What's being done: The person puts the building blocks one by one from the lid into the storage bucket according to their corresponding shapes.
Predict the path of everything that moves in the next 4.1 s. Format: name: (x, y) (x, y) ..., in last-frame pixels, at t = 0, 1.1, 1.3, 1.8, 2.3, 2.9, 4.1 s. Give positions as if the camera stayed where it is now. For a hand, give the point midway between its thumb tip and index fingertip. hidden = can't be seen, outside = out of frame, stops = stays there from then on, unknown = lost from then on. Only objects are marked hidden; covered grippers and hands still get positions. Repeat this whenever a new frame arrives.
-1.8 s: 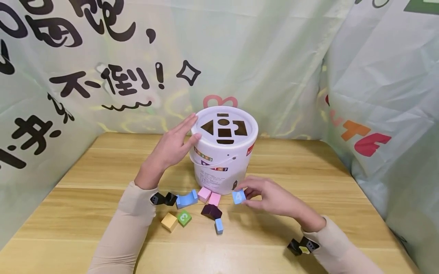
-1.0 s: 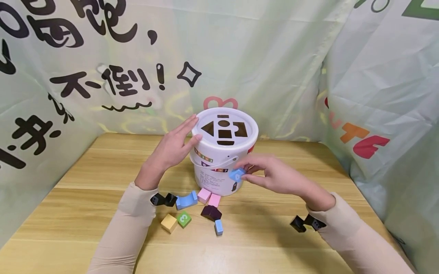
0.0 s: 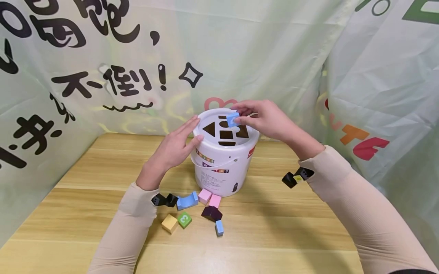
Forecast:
light blue square number block: (233, 119) (224, 113) (224, 118) hidden hidden hidden hidden
right hand: (237, 117) (229, 111) (229, 111) (235, 113) (243, 126) (260, 152) (229, 220)

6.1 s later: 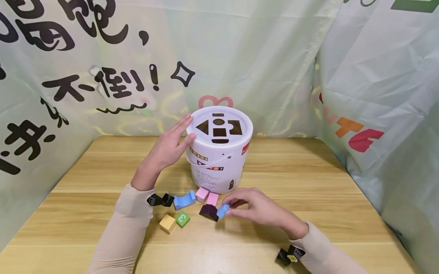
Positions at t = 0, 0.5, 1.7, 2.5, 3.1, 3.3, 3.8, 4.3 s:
small light blue rectangular block: (223, 211) (228, 192) (228, 134) (221, 108) (218, 111) (217, 113) hidden hidden
right hand: (228, 211) (234, 194) (235, 138) (225, 107) (221, 110) (221, 111) (227, 111) (234, 124)

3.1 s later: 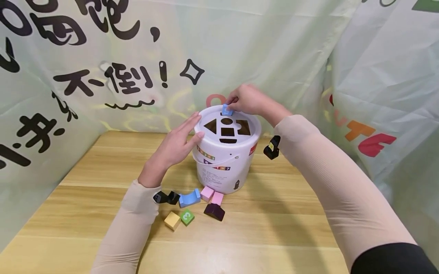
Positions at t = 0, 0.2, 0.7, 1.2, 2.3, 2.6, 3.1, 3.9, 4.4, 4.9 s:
right hand: (230, 109) (229, 110) (236, 110) (243, 124) (250, 127) (249, 129) unknown

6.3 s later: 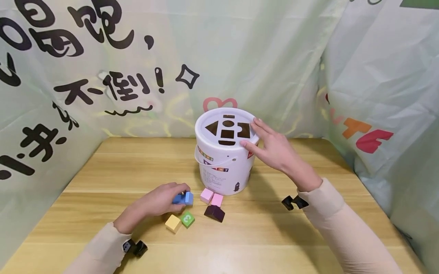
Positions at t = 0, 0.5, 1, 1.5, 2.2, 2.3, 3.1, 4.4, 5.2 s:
blue arch block: (183, 199) (182, 194) (182, 194) (181, 195) (182, 195) (181, 195) (181, 185) (216, 128) (242, 122)
left hand: (191, 202) (191, 194) (192, 195) (191, 196) (194, 198) (193, 197) (191, 190) (226, 131) (253, 125)

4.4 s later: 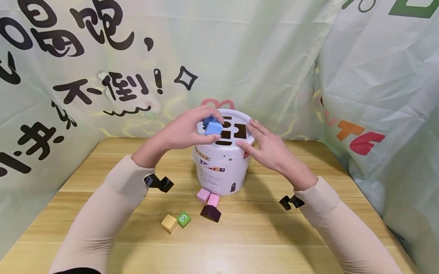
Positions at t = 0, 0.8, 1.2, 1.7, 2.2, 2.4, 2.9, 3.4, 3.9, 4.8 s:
blue arch block: (213, 126) (238, 121) (241, 127) (241, 126) hidden hidden hidden hidden hidden hidden
left hand: (223, 130) (249, 126) (252, 131) (252, 131) (245, 129) (235, 129) (212, 146) (194, 172) (183, 203) (187, 229)

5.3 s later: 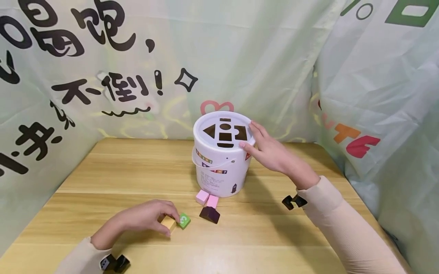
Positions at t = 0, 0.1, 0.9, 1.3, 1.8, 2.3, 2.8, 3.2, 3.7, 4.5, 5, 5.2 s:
yellow block: (168, 225) (168, 224) (168, 221) (174, 199) (180, 170) (193, 146) (216, 128) (226, 128) (226, 136) hidden hidden hidden
left hand: (178, 233) (178, 232) (176, 228) (180, 202) (185, 173) (198, 148) (222, 127) (234, 128) (234, 135) (218, 141) (199, 158) (192, 168)

